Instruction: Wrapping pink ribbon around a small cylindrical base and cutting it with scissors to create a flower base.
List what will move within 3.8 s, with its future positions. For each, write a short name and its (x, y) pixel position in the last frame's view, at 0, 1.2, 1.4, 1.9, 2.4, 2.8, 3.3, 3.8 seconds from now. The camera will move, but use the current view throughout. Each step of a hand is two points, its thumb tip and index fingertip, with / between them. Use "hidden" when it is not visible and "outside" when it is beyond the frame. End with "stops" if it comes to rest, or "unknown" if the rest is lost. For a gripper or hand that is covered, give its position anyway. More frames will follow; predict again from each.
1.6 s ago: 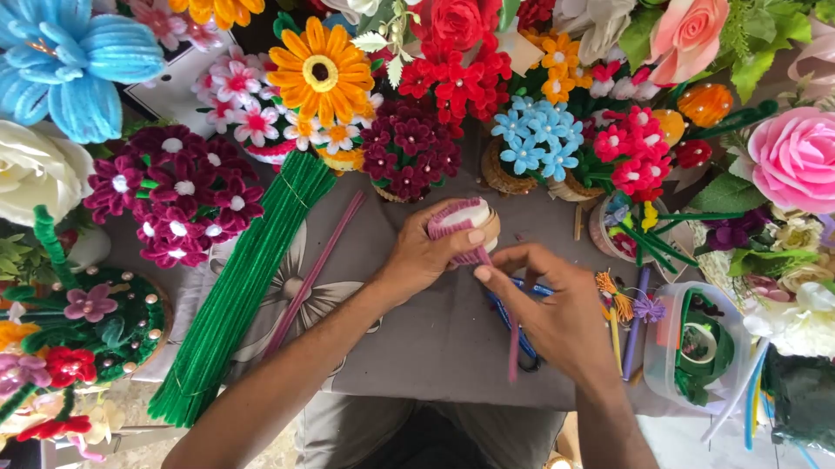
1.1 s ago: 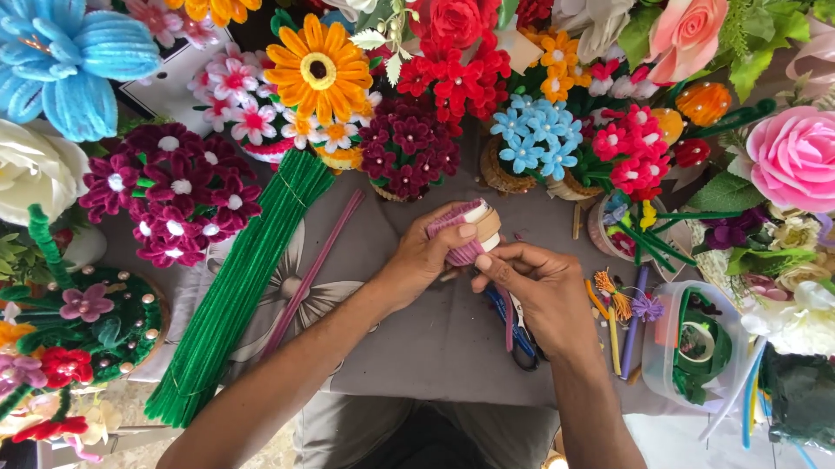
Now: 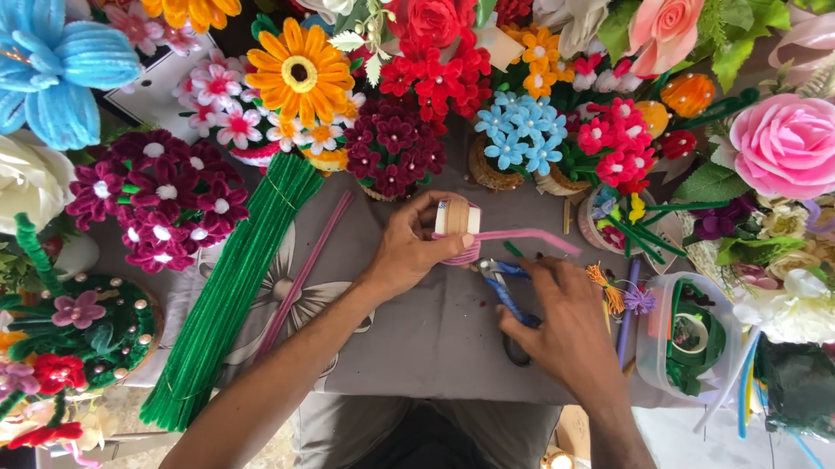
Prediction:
left hand: (468, 241)/(463, 210) (479, 256)/(471, 214) (476, 255)/(468, 212) (476, 249)/(471, 208) (483, 253)/(473, 214) (482, 257)/(475, 216) (487, 266)/(484, 209) (483, 256)/(476, 207)
right hand: (503, 311)/(519, 256) (520, 296)/(512, 324) (518, 299)/(515, 311) (499, 315)/(524, 273) (486, 263)/(493, 249) (487, 263)/(494, 250) (494, 252)/(487, 260) (507, 237)/(510, 234)

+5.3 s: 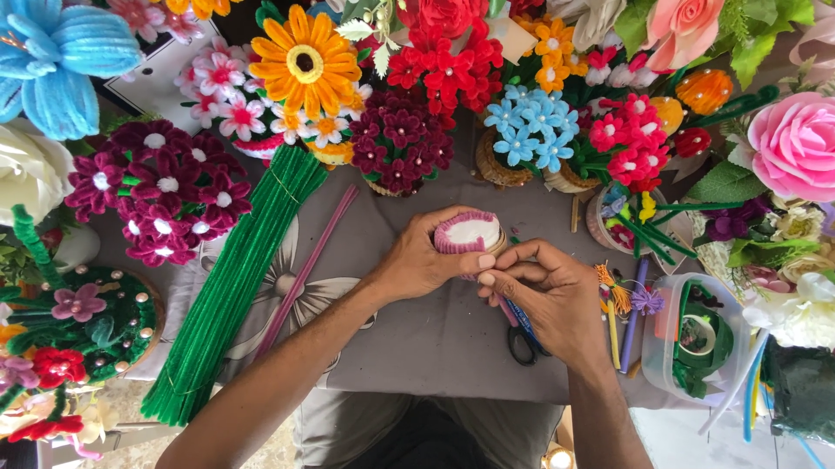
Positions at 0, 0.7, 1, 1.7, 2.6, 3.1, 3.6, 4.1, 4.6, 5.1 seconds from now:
pink pipe cleaner: (504, 304) (485, 299) (484, 303) (489, 284) (489, 260) (486, 255) (485, 254) (485, 262) (483, 259) (483, 250)
left hand: (492, 264)/(491, 229) (491, 269)/(493, 240) (487, 279)/(489, 248) (484, 245)/(480, 215) (471, 217)/(494, 216) (483, 265)/(495, 220) (485, 265)/(496, 222) (476, 254)/(492, 227) (471, 252)/(488, 223) (470, 235)/(484, 210)
right hand: (480, 277)/(490, 264) (494, 262)/(485, 250) (492, 261)/(485, 250) (487, 265)/(496, 251) (490, 259)/(486, 261) (501, 269)/(497, 266) (505, 268)/(501, 264) (498, 269)/(496, 265) (498, 263)/(498, 257) (500, 261)/(498, 259)

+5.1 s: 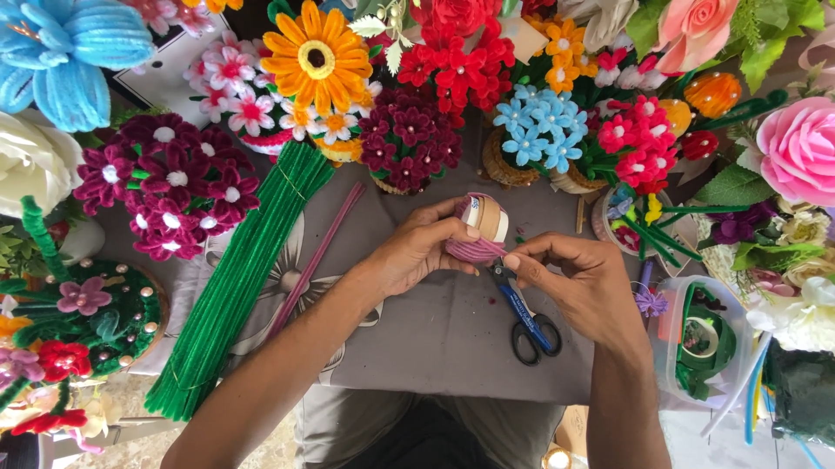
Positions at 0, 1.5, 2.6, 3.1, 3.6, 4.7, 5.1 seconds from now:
blue-handled cutting pliers: (514, 297) (514, 297) (524, 278) (523, 278) (532, 277) (527, 309) (527, 309)
pink pipe cleaner: (492, 249) (498, 256) (518, 228) (518, 232) (532, 228) (532, 228) hidden
left hand: (478, 234)/(491, 209) (486, 255)/(491, 205) (478, 238)/(478, 197) (483, 244)/(482, 201) (485, 249)/(483, 204) (488, 245)/(479, 194) (491, 255)/(485, 197)
right hand: (509, 260)/(507, 259) (501, 258)/(497, 252) (536, 287)/(511, 294) (534, 285)/(514, 296) (538, 283)/(528, 311) (500, 248)/(501, 238) (497, 247)/(495, 243)

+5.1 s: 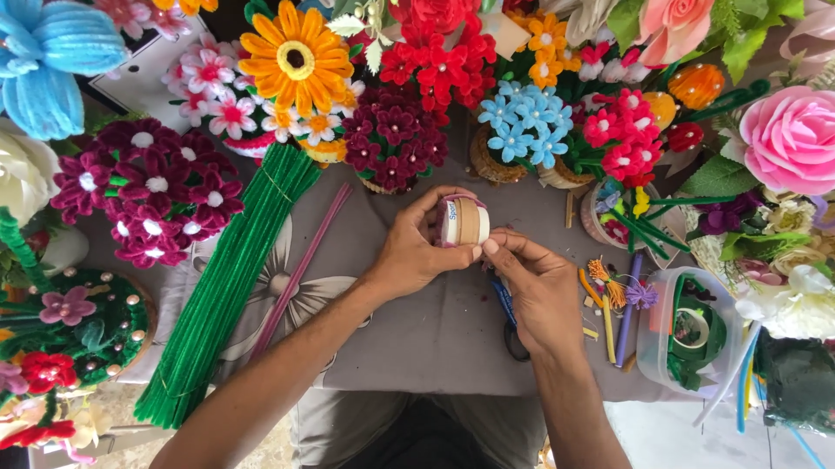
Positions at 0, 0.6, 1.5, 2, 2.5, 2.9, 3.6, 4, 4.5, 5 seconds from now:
small cylindrical base with pink wrapping: (463, 225) (469, 229) (466, 227) (462, 225) (462, 227) (463, 227) (465, 234) (464, 243) stops
pink pipe cleaner: hidden hidden (490, 260) (484, 255) (481, 260) (482, 259) (479, 270) (477, 280) (475, 290) (477, 289)
left hand: (480, 253)/(473, 195) (485, 246)/(478, 191) (489, 249)/(484, 203) (487, 236)/(482, 202) (487, 240)/(482, 207) (486, 243)/(483, 208) (491, 251)/(488, 217) (495, 265)/(496, 233) (490, 283)/(488, 245) (491, 282)/(489, 243)
right hand: (485, 245)/(484, 240) (513, 254)/(500, 237) (487, 263)/(489, 252) (485, 263)/(490, 253) (483, 260)/(483, 261) (482, 262)/(480, 260) (500, 250)/(500, 236) (490, 245)/(484, 239) (487, 260)/(483, 256) (484, 256)/(480, 250)

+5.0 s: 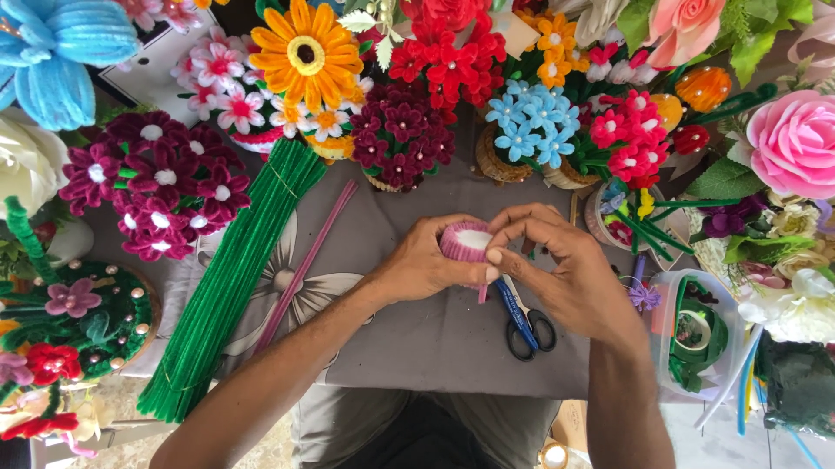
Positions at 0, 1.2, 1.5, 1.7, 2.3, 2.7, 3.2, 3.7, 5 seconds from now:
small cylindrical base with pink wrapping: (468, 246) (465, 225) (484, 255) (477, 242) (473, 230) (479, 235) (478, 235) (494, 232) (473, 236)
left hand: (495, 281)/(492, 242) (470, 220)/(482, 206) (492, 282)/(508, 235) (489, 269)/(490, 216) (490, 260)/(482, 203) (494, 268)/(491, 208) (495, 273)/(493, 207) (511, 273)/(508, 207) (477, 267)/(473, 222)
right hand: (488, 255)/(484, 249) (475, 252)/(473, 254) (500, 284)/(502, 286) (504, 267)/(503, 258) (498, 259)/(504, 250) (503, 256)/(500, 254) (511, 260)/(510, 258) (350, 275)/(319, 265) (381, 251)/(383, 226)

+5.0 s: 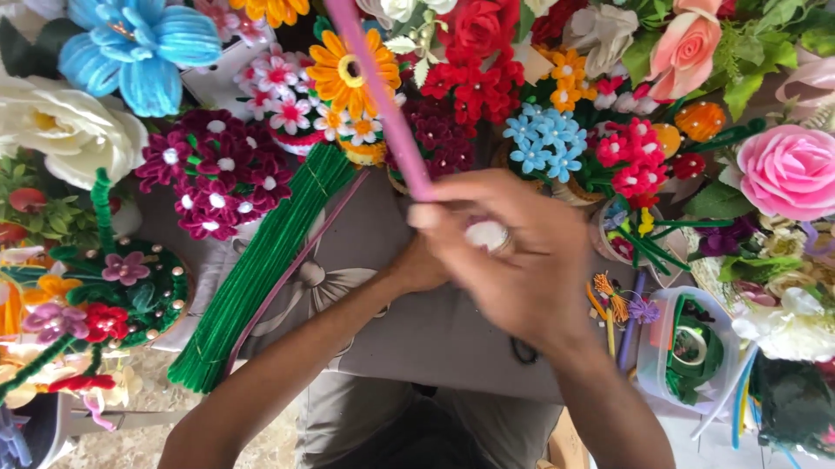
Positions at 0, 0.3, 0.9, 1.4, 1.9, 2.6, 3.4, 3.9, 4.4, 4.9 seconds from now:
small cylindrical base with pink wrapping: (487, 237) (470, 226) (476, 228) (487, 233) (499, 226) (488, 224) (486, 235) (488, 244) (486, 244) (474, 216)
pink pipe cleaner: (389, 111) (536, 243) (478, 305) (498, 293) (505, 325) (487, 318) (468, 320) (464, 328) (460, 329) (470, 319)
left hand: (489, 265)/(487, 225) (487, 243)/(486, 212) (501, 252)/(492, 225) (513, 264)/(507, 222) (519, 234)/(517, 215) (506, 240)/(505, 215) (510, 253)/(511, 227) (508, 268)/(509, 243) (509, 263)/(507, 238) (492, 220)/(490, 195)
right hand: (419, 221)/(422, 201) (543, 311)/(539, 303) (511, 313)/(513, 297) (533, 232)/(534, 220) (519, 256)/(530, 243) (502, 264)/(508, 254) (514, 249)/(511, 229) (514, 252)/(508, 244) (512, 246)/(509, 245) (497, 241)/(482, 254)

